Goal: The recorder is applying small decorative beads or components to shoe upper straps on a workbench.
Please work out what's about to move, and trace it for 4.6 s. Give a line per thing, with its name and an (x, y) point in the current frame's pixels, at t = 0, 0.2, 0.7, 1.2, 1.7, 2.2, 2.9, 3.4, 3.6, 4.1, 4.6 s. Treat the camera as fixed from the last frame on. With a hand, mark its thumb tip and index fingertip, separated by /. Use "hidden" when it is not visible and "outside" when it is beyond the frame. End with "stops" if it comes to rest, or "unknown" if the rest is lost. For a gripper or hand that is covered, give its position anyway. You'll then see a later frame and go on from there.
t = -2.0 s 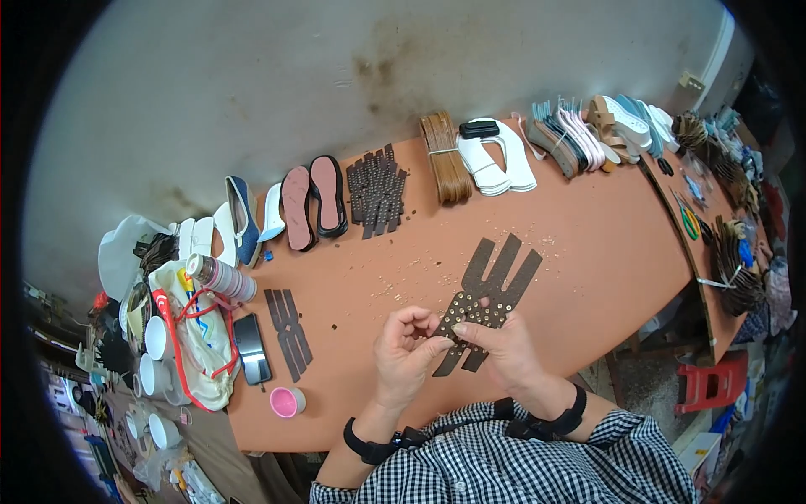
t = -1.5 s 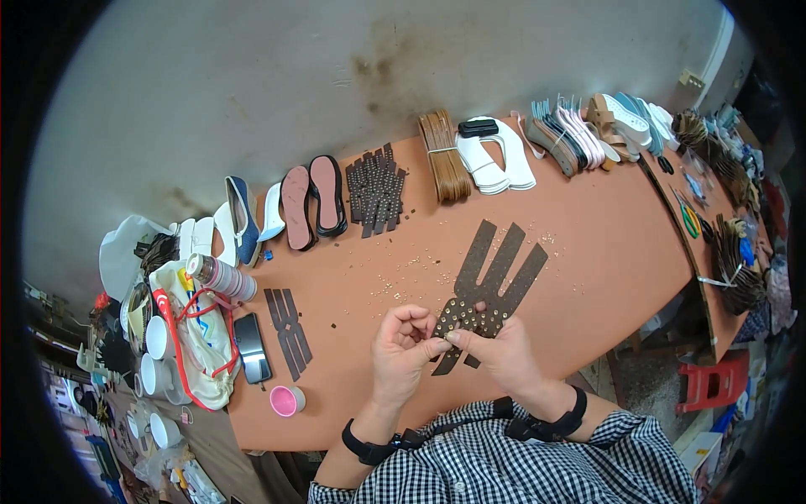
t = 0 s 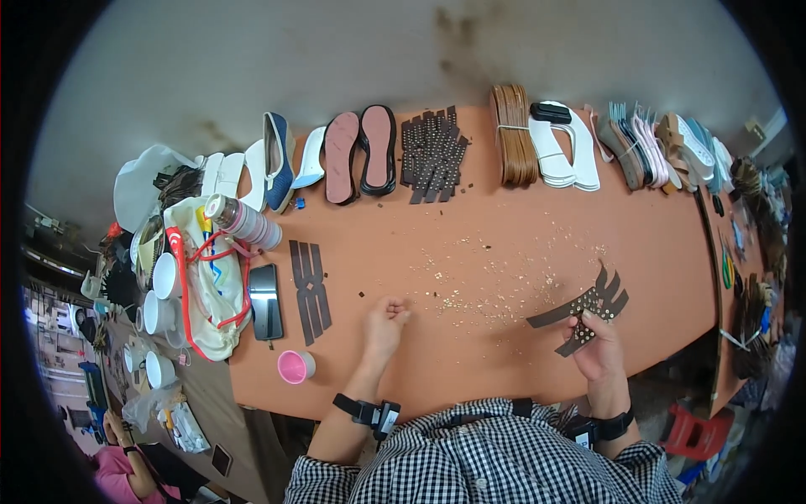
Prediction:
dark brown studded shoe upper: (588, 310) (586, 308) (622, 311) (644, 340) (649, 323) (653, 305) (642, 299) (631, 297) (632, 296) (627, 294) (620, 293)
small gold eyelets: (489, 281) (489, 281) (510, 283) (497, 298) (513, 298) (539, 284) (550, 274) (518, 279) (521, 277) (530, 274) (529, 275)
left hand: (409, 314)/(405, 304) (422, 317)/(418, 310) (467, 306)/(464, 303) (433, 304)/(434, 299) (462, 340)/(462, 336) (475, 299)/(474, 293) (472, 295)/(473, 289) (464, 357)/(464, 356) (475, 322)/(477, 316) (464, 290)/(465, 283) (481, 319)/(486, 306)
right hand: (585, 315)/(587, 300) (587, 322)/(586, 300) (614, 318)/(613, 302) (637, 345)/(642, 321) (637, 331)/(641, 308) (647, 311)/(646, 295) (637, 304)/(635, 285) (624, 303)/(622, 286) (625, 301)/(624, 288) (623, 299)/(619, 284) (615, 300)/(609, 285)

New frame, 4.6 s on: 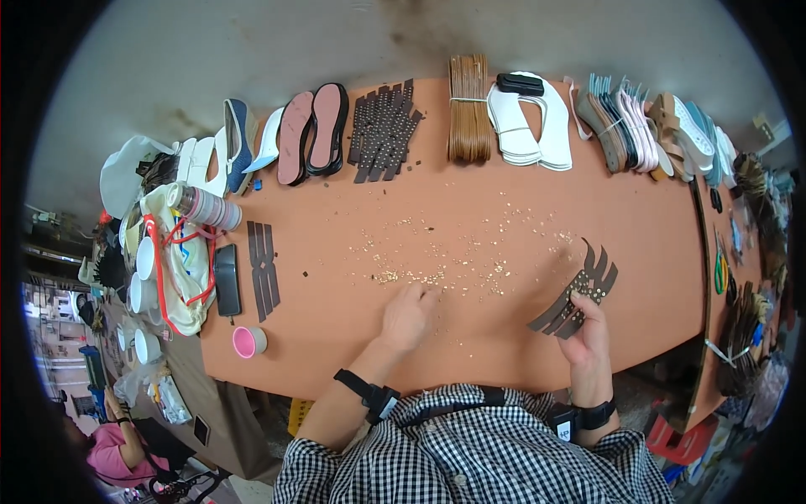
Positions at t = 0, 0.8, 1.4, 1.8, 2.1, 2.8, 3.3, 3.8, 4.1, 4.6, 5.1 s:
left hand: (427, 303)/(432, 289) (433, 344)/(434, 314) (436, 322)/(422, 285) (419, 296)/(402, 261) (427, 302)/(406, 268) (419, 344)/(419, 319) (420, 324)/(416, 295) (401, 318)/(395, 290) (391, 332)/(382, 307) (411, 349)/(408, 329) (406, 325)/(392, 298)

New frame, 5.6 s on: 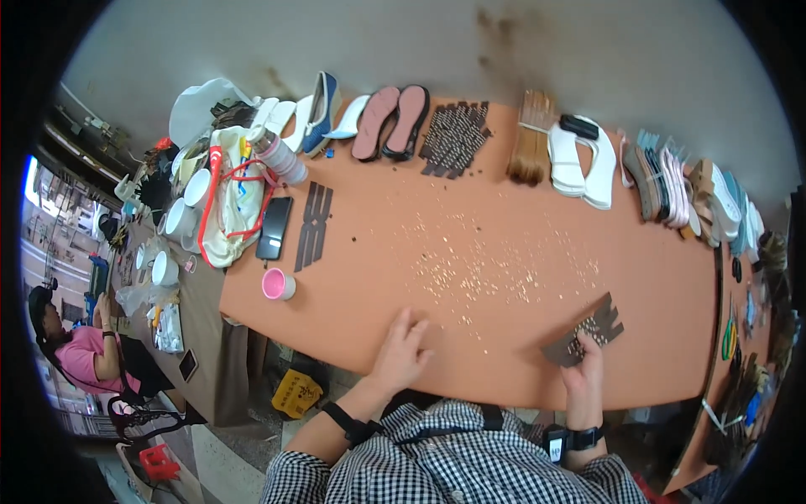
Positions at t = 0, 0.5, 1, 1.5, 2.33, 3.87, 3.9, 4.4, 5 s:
dark brown studded shoe upper: (586, 330) (607, 359) (627, 371) (597, 318) (602, 327) (605, 347) (607, 347) (611, 348) (613, 327)
small gold eyelets: (485, 270) (483, 273) (480, 268) (483, 264) (489, 269) (513, 268) (514, 266) (502, 266) (496, 267)
left hand: (428, 352)/(423, 322) (480, 385)/(489, 376) (435, 297)/(446, 289) (447, 311)/(456, 306) (450, 220)/(443, 202) (493, 291)/(498, 259) (502, 295)/(508, 263) (566, 342)/(581, 309) (471, 325)/(479, 286)
right hand: (580, 335)/(584, 322) (602, 361)/(612, 344) (621, 371)/(628, 357) (592, 321)/(598, 307) (597, 330)/(602, 316) (599, 344)/(606, 336) (601, 345)/(608, 337) (604, 347)/(611, 339) (606, 325)/(609, 317)

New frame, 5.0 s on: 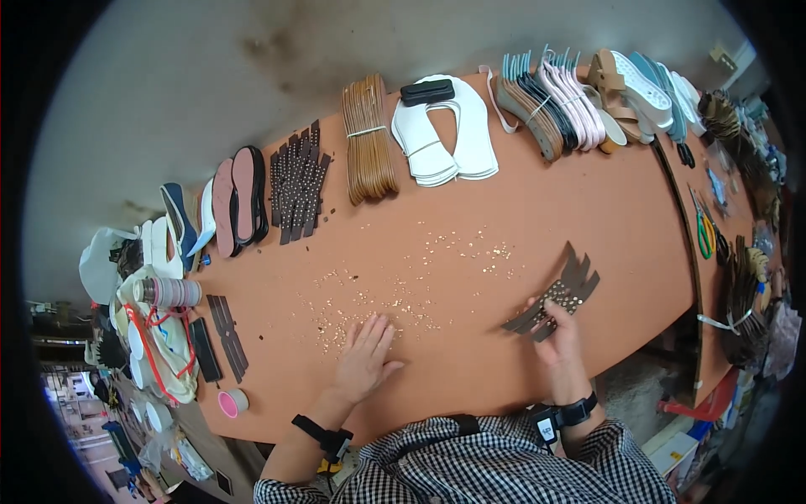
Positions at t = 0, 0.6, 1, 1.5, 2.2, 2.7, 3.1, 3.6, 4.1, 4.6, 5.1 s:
dark brown studded shoe upper: (557, 300) (574, 315) (563, 318) (563, 315) (567, 310) (562, 308) (556, 321) (538, 334) (523, 331) (530, 329) (528, 321)
small gold eyelets: (398, 297) (400, 292) (397, 291) (395, 297) (387, 304) (380, 313) (376, 317) (378, 316) (380, 311) (373, 313) (373, 314)
left hand: (400, 365)/(389, 327) (409, 360)/(405, 322) (393, 342)/(384, 317) (401, 356)/(388, 323) (397, 382)/(383, 350) (394, 393)/(385, 369) (397, 383)/(388, 362) (407, 386)/(398, 356) (395, 369)/(382, 334) (400, 383)/(393, 347) (412, 390)/(410, 357)
right hand: (546, 304)/(548, 289) (568, 319)/(567, 311) (555, 324)/(555, 314) (552, 321)/(556, 307) (556, 318)/(559, 302) (552, 315)/(557, 299) (544, 327)/(549, 310) (528, 339)/(533, 323) (511, 337)/(515, 321) (519, 333)/(522, 318) (518, 328)/(520, 315)

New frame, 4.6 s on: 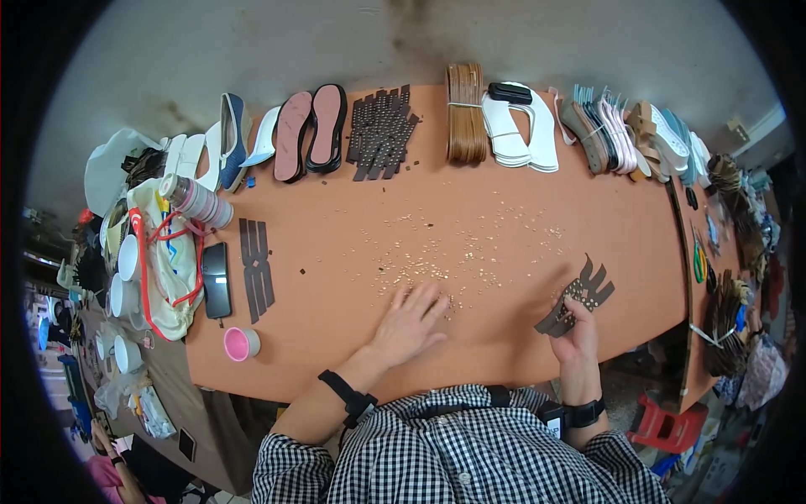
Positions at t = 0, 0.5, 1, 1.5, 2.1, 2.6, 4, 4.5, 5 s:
dark brown studded shoe upper: (576, 297) (573, 291) (578, 288) (581, 291) (573, 300) (537, 283) (462, 307) stops
small gold eyelets: (446, 260) (443, 262) (443, 266) (444, 266) (441, 262) (436, 267) (411, 249) stops
left hand: (445, 342)/(447, 302) (455, 351)/(461, 315) (410, 343)/(404, 309) (395, 353)/(390, 329) (396, 305)/(394, 299) (393, 300)/(391, 297) (403, 347)/(401, 348) (395, 346)/(395, 344) (404, 337)/(399, 333)
right hand: (568, 299)/(569, 289) (566, 296)/(566, 287) (569, 293)/(570, 283) (569, 296)/(574, 280) (561, 304)/(566, 285) (528, 290)/(531, 271) (429, 333)/(433, 318) (420, 339)/(423, 326) (424, 339)/(422, 325)

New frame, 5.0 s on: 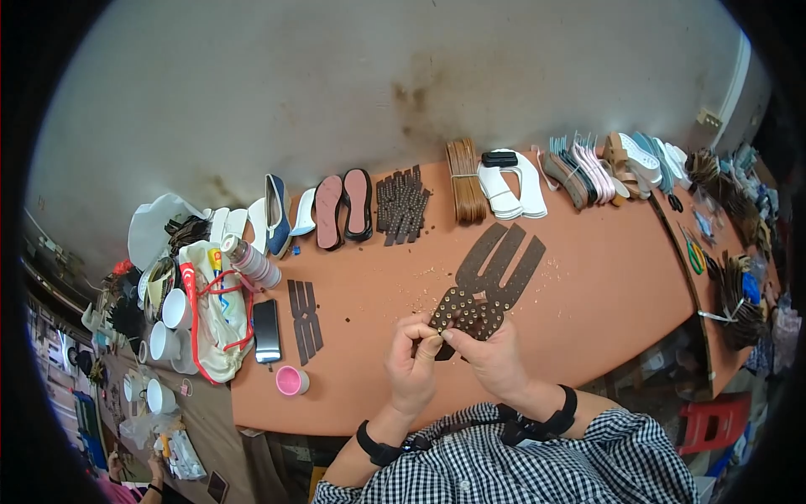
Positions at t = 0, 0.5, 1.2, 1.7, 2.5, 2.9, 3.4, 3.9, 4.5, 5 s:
left hand: (437, 337)/(433, 336) (436, 335)/(422, 327) (435, 333)/(420, 326) (438, 329)/(421, 317) (438, 336)/(419, 318) (438, 336)/(418, 317) (447, 331)/(438, 326) (446, 335)/(439, 334) (445, 336)/(431, 332) (451, 336)/(442, 329)
right hand: (451, 330)/(449, 319) (453, 327)/(450, 320) (453, 324)/(451, 312) (455, 318)/(454, 306) (459, 319)/(453, 311) (458, 324)/(452, 315) (462, 318)/(460, 309) (463, 320)/(461, 315) (460, 322)/(455, 313) (467, 328)/(466, 320)

